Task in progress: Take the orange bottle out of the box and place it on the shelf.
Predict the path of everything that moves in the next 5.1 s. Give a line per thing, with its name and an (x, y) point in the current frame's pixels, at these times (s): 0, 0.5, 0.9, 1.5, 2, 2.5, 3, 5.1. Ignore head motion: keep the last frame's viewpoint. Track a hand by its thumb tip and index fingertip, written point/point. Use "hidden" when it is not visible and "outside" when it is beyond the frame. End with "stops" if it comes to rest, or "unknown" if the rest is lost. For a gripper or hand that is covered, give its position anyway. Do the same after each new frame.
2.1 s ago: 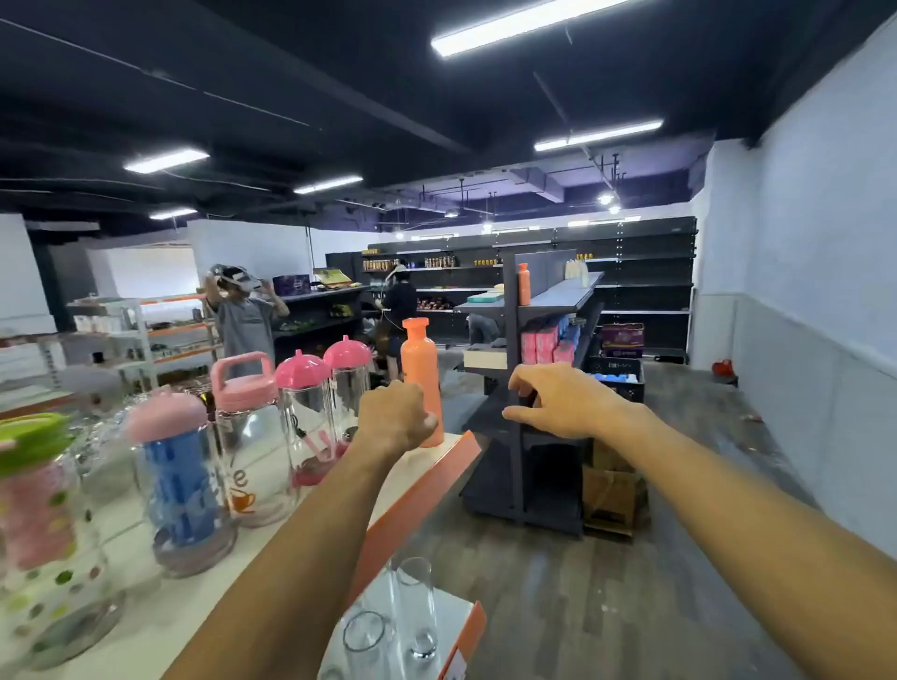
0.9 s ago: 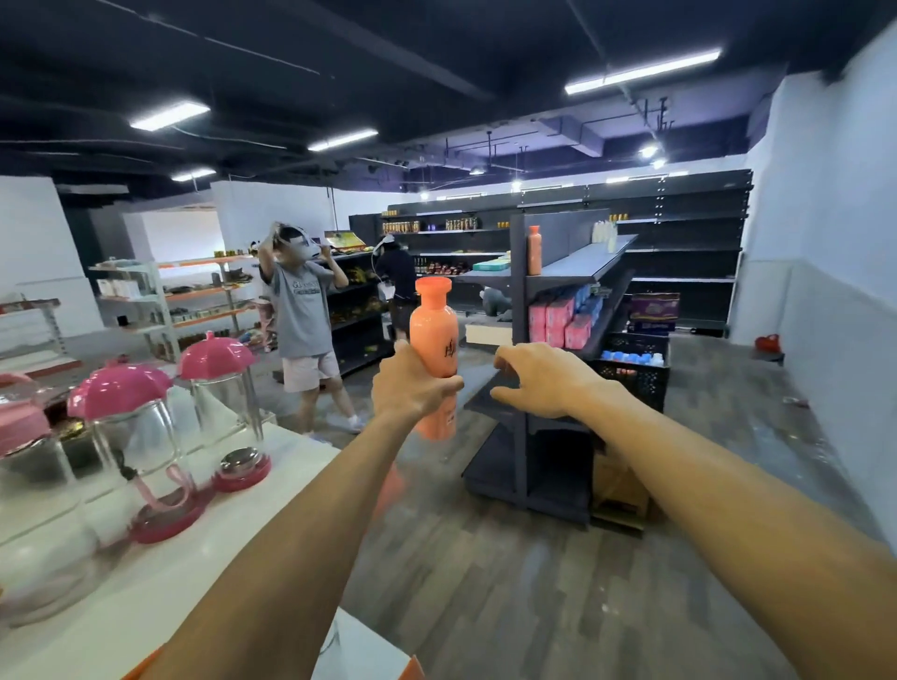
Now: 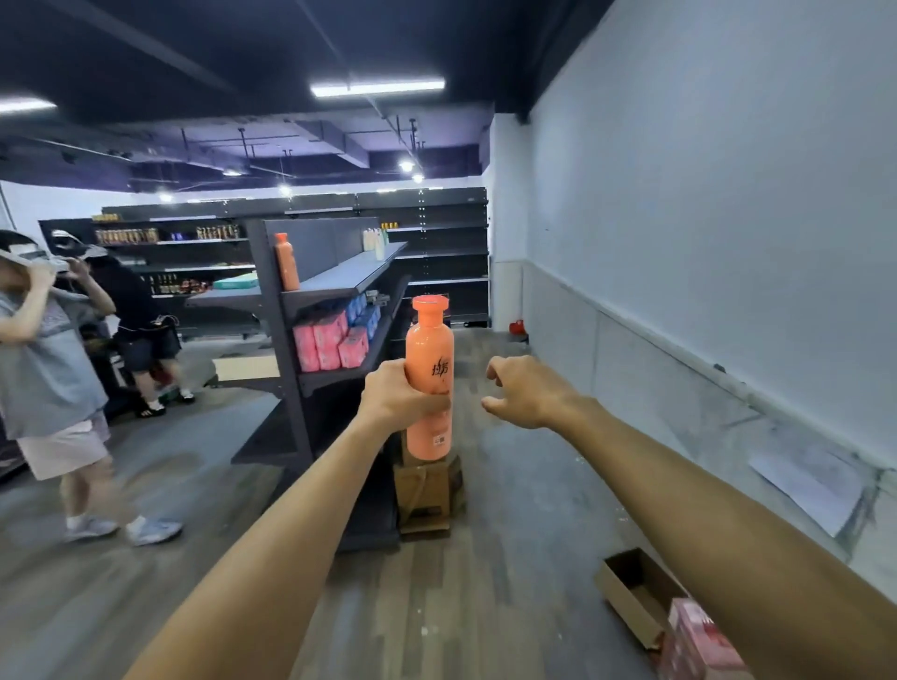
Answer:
orange shampoo bottle: (429, 376) (444, 359) (484, 374) (488, 349) (470, 324) (471, 315) (459, 310) (360, 245)
left hand: (450, 402)/(433, 382) (457, 378)/(450, 365) (494, 390)/(488, 378) (496, 360)/(490, 353) (477, 334)/(472, 329) (476, 324)/(471, 320) (464, 319)/(459, 316) (365, 249)/(357, 241)
right hand: (479, 397)/(488, 379) (482, 378)/(493, 365) (518, 391)/(524, 379) (515, 363)/(519, 357) (494, 342)/(499, 339) (490, 327)/(492, 324) (477, 322)/(477, 320) (370, 253)/(364, 250)

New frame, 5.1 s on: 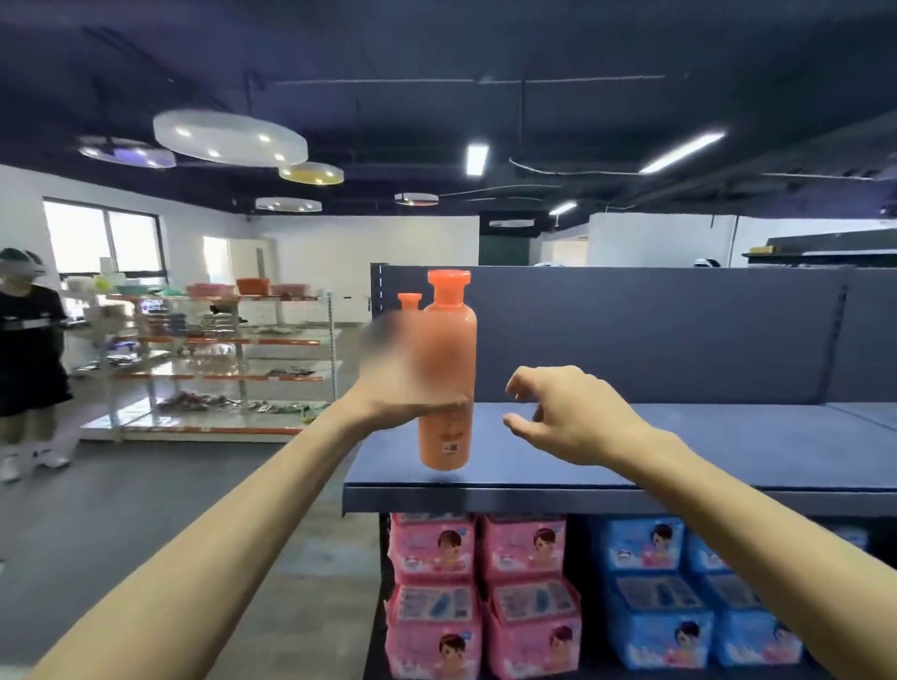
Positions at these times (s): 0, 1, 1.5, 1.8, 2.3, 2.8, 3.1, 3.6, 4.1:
orange shampoo bottle: (447, 370) (419, 385) (413, 379) (411, 375) (413, 364) (415, 361) (414, 361) (407, 372) (407, 372)
left hand: (467, 391)/(452, 355) (438, 428)/(404, 400) (432, 424)/(396, 412) (427, 417)/(394, 404) (425, 400)/(397, 393) (425, 398)/(398, 394) (424, 400)/(397, 394) (409, 401)/(388, 390) (578, 450)/(555, 448)
right hand: (506, 412)/(512, 393) (468, 452)/(472, 431) (466, 435)/(471, 425) (455, 421)/(461, 407) (448, 395)/(455, 393) (450, 404)/(454, 397) (449, 402)/(453, 395) (497, 420)/(500, 404) (627, 455)/(631, 439)

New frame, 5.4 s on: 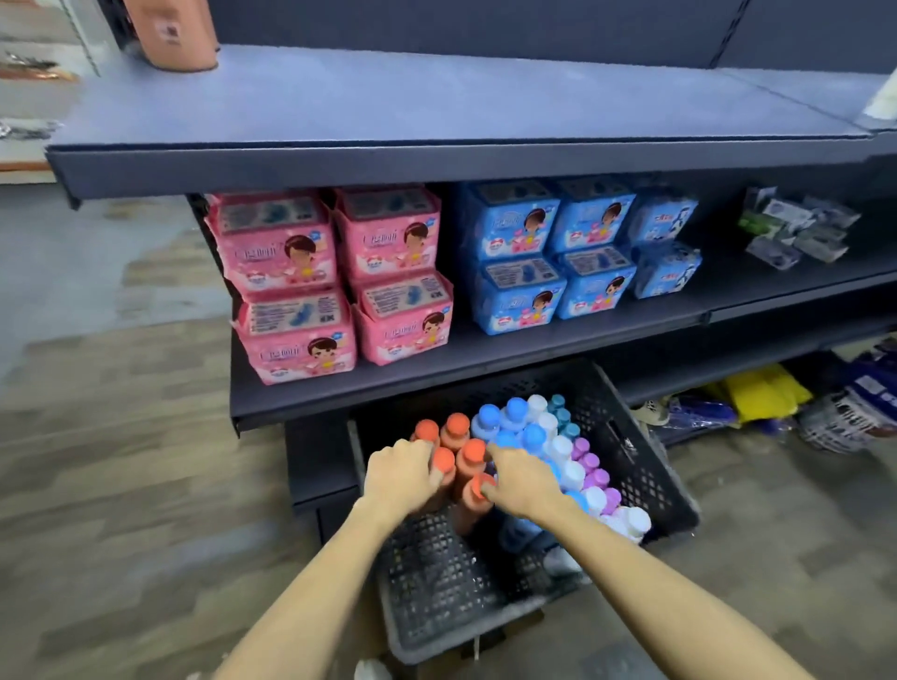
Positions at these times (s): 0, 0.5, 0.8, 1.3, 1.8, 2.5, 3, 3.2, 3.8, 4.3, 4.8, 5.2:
orange shampoo bottle: (475, 503) (478, 496) (478, 494) (475, 492) (469, 495) (489, 386) (544, 236) (578, 170) outside outside outside outside
left hand: (437, 463)/(423, 455) (421, 483)/(415, 480) (430, 494)/(423, 491) (434, 498)/(427, 496) (441, 516)/(433, 508) (441, 402)/(435, 392) (475, 268)/(464, 263) (502, 226)/(478, 226) outside outside (299, 32)/(291, 35) (224, 36)/(216, 34)
right hand: (484, 479)/(492, 466) (486, 499)/(494, 476) (480, 499)/(486, 480) (465, 502)/(475, 480) (463, 521)/(467, 488) (476, 396)/(490, 369) (520, 244)/(536, 211) (551, 171)/(566, 148) outside outside outside (348, 58)/(383, 28)

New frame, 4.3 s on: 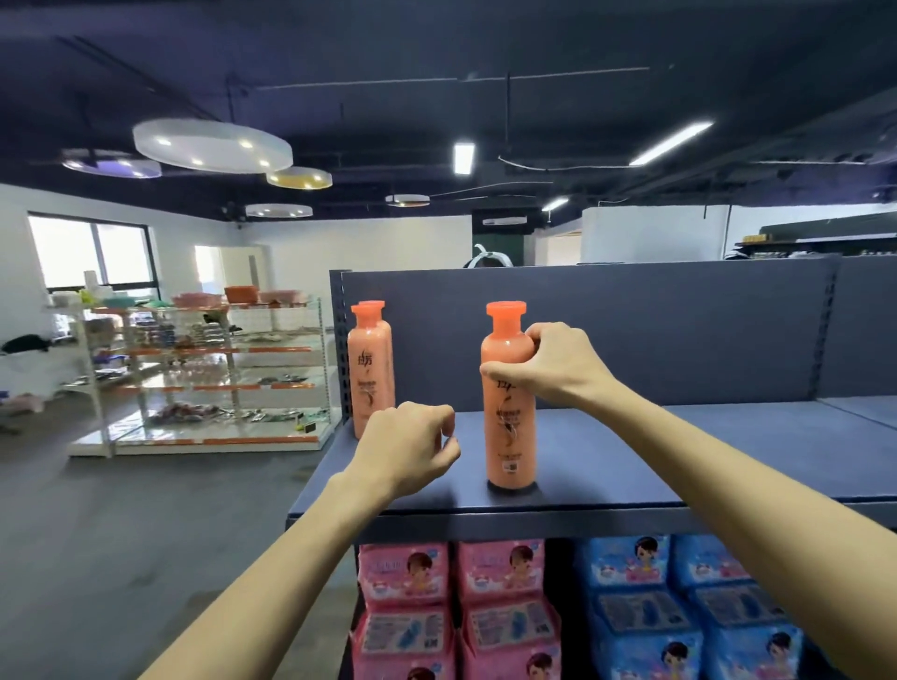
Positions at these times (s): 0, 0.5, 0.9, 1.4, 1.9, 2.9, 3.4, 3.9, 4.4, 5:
orange shampoo bottle: (509, 397) (500, 400) (480, 397) (394, 394) (365, 385) stops
left hand: (452, 434)/(445, 433) (436, 448)/(431, 447) (395, 451)/(392, 447) (338, 456)/(335, 451) (321, 445)/(316, 441) (329, 421)/(327, 416) (396, 421)/(393, 413) (517, 441)/(513, 425) (629, 518)/(618, 507) outside
right hand: (485, 367)/(522, 367) (480, 416)/(505, 400) (463, 459)/(488, 434) (373, 450)/(402, 428) (340, 439)/(374, 420) (352, 449)/(384, 433) (427, 439)/(464, 428) (551, 428)/(566, 415) (635, 472)/(644, 444) outside/(680, 666)

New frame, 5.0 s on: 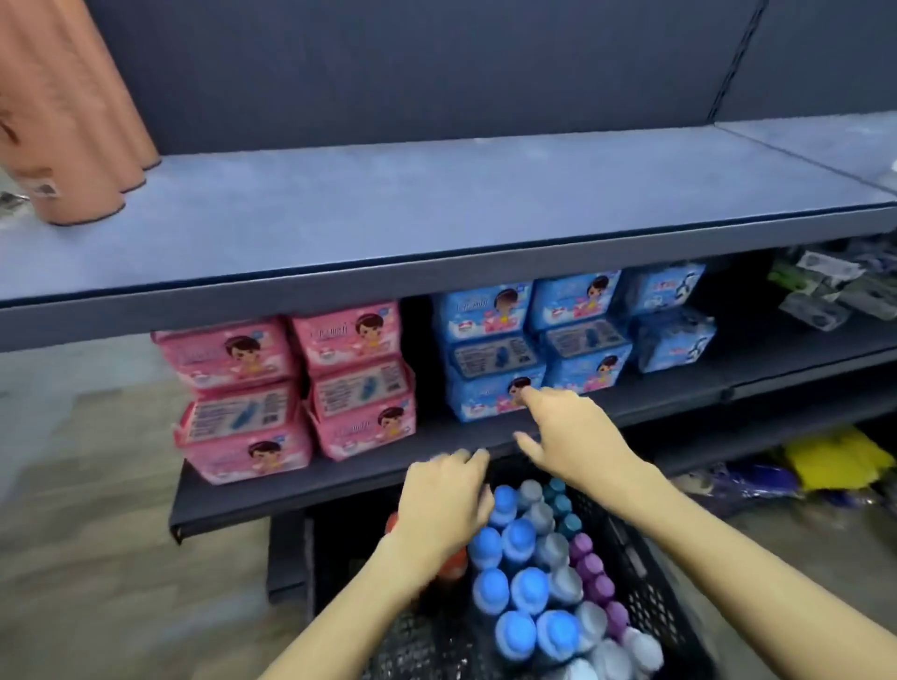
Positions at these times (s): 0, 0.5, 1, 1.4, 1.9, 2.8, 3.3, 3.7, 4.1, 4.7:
orange shampoo bottle: hidden (407, 566) (407, 566) (404, 571) (403, 581) (402, 553) (392, 510) (357, 474) (301, 447) (31, 38)
left hand: (489, 487)/(477, 470) (430, 592)/(423, 573) (407, 619)/(399, 597) (400, 624)/(393, 609) (407, 651)/(400, 635) (399, 637)/(390, 628) (369, 554)/(362, 547) (343, 500)/(337, 495) (321, 465)/(312, 458) (106, 252)/(107, 256)
right hand: (511, 429)/(518, 399) (459, 550)/(462, 524) (420, 580)/(415, 552) (406, 582)/(402, 547) (399, 600)/(399, 566) (396, 586)/(399, 542) (386, 520)/(406, 481) (355, 475)/(381, 434) (317, 413)/(356, 389) outside

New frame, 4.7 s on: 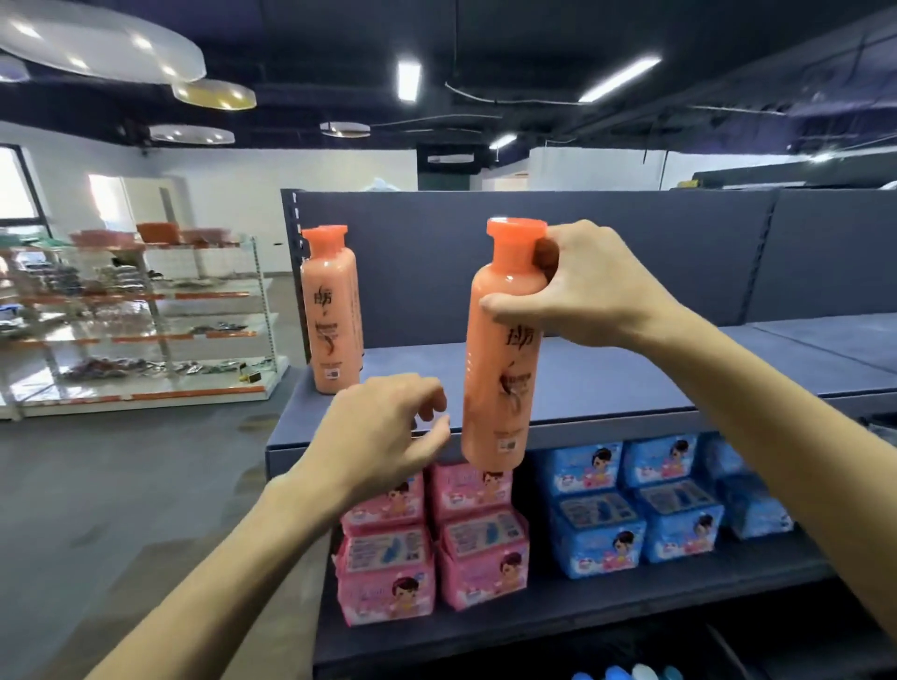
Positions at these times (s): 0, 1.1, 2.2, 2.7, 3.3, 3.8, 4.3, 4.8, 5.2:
orange shampoo bottle: (506, 345) (460, 329) (330, 329) (325, 327) stops
left hand: (445, 415)/(439, 417) (377, 382)/(367, 384) (290, 374)/(275, 377) (287, 373)/(272, 374) (294, 381)/(274, 387) (357, 392)/(342, 393) (517, 402)/(506, 401) (589, 460)/(575, 461) (564, 628)/(549, 626)
right hand: (493, 300)/(518, 293) (447, 381)/(459, 364) (314, 377)/(342, 360) (309, 373)/(339, 352) (323, 392)/(349, 371) (402, 394)/(414, 359) (555, 407)/(559, 383) (621, 456)/(617, 430) (600, 641)/(597, 615)

